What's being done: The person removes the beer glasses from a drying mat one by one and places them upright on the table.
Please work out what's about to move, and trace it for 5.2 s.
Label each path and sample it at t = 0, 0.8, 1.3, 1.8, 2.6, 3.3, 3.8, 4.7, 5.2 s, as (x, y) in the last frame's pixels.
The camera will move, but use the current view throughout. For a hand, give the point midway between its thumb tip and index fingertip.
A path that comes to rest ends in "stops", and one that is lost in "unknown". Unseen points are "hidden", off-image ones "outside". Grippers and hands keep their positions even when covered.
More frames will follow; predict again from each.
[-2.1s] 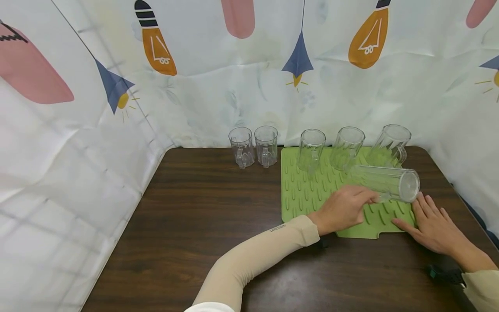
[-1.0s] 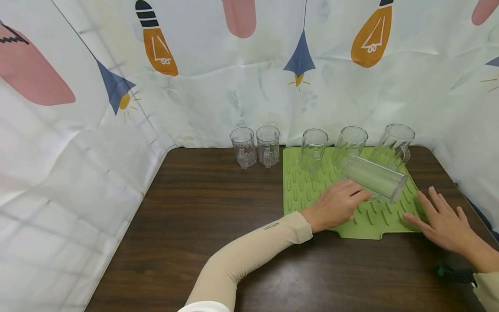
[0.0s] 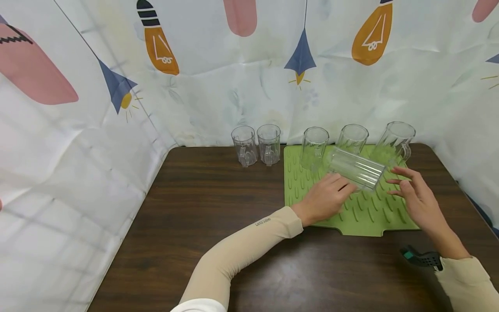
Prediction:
clear glass beer mug: (356, 169) (350, 170) (346, 171) (347, 172) (357, 167) (366, 159) (358, 157) (348, 162) (346, 159)
left hand: (345, 190) (343, 191) (340, 192) (342, 195) (351, 187) (308, 150) (308, 163) (319, 174) (318, 173)
right hand: (393, 175) (372, 176) (364, 176) (364, 177) (377, 172) (388, 163) (379, 161) (368, 164) (367, 161)

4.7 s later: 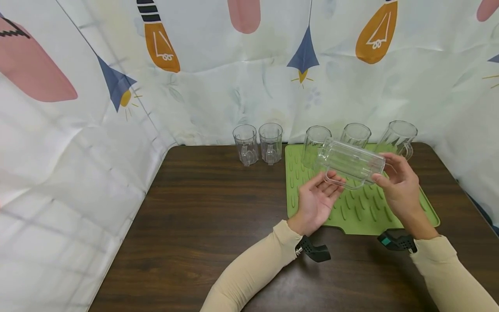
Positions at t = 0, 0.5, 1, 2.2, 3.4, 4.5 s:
clear glass beer mug: (352, 161) (351, 159) (348, 159) (345, 154) (319, 136) (274, 125)
left hand: (323, 173) (323, 172) (321, 174) (316, 170) (296, 155) (259, 141)
right hand: (372, 163) (371, 161) (368, 162) (374, 156) (396, 182) (395, 201)

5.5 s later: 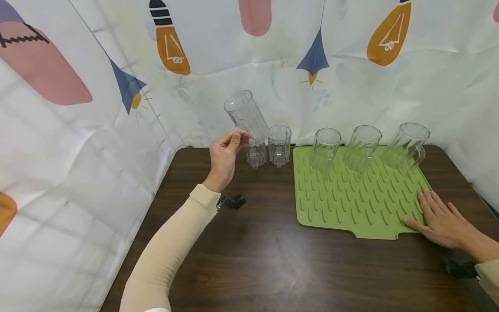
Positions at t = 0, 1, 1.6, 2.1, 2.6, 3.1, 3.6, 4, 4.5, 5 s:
clear glass beer mug: (247, 117) (220, 125) (224, 137) (227, 143) (231, 146) (233, 146) stops
left hand: (235, 132) (210, 137) (214, 148) (217, 154) (221, 156) (222, 157) (223, 158) (222, 157) (212, 152) (210, 139)

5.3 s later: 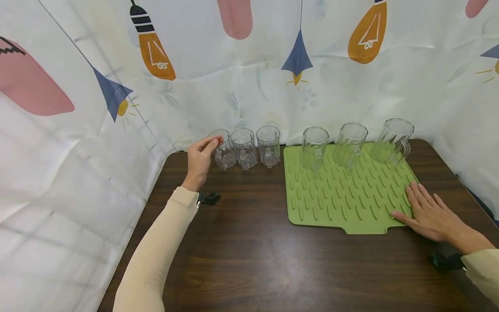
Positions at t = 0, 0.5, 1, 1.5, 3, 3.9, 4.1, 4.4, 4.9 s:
left hand: (210, 137) (241, 137) (266, 139) (290, 146) (314, 155) (315, 156) stops

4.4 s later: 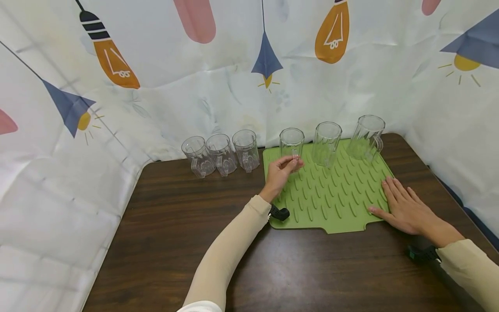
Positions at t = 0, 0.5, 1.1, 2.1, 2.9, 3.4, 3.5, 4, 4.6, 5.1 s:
left hand: (293, 158) (293, 160) (290, 158) (289, 158) (285, 156) (286, 158) (287, 159) (289, 163) (284, 168) (281, 170)

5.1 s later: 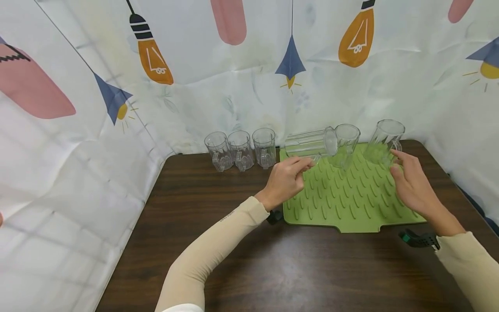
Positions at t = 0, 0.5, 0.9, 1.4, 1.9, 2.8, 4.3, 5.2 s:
clear glass beer mug: (311, 145) (308, 150) (308, 155) (311, 161) (310, 164) (310, 167) (314, 163) (321, 153)
left hand: (300, 166) (297, 173) (297, 176) (298, 184) (299, 187) (304, 189) (304, 182) (284, 168)
right hand: (389, 157) (372, 150) (355, 151) (341, 155) (327, 164) (324, 170) (330, 164) (337, 157)

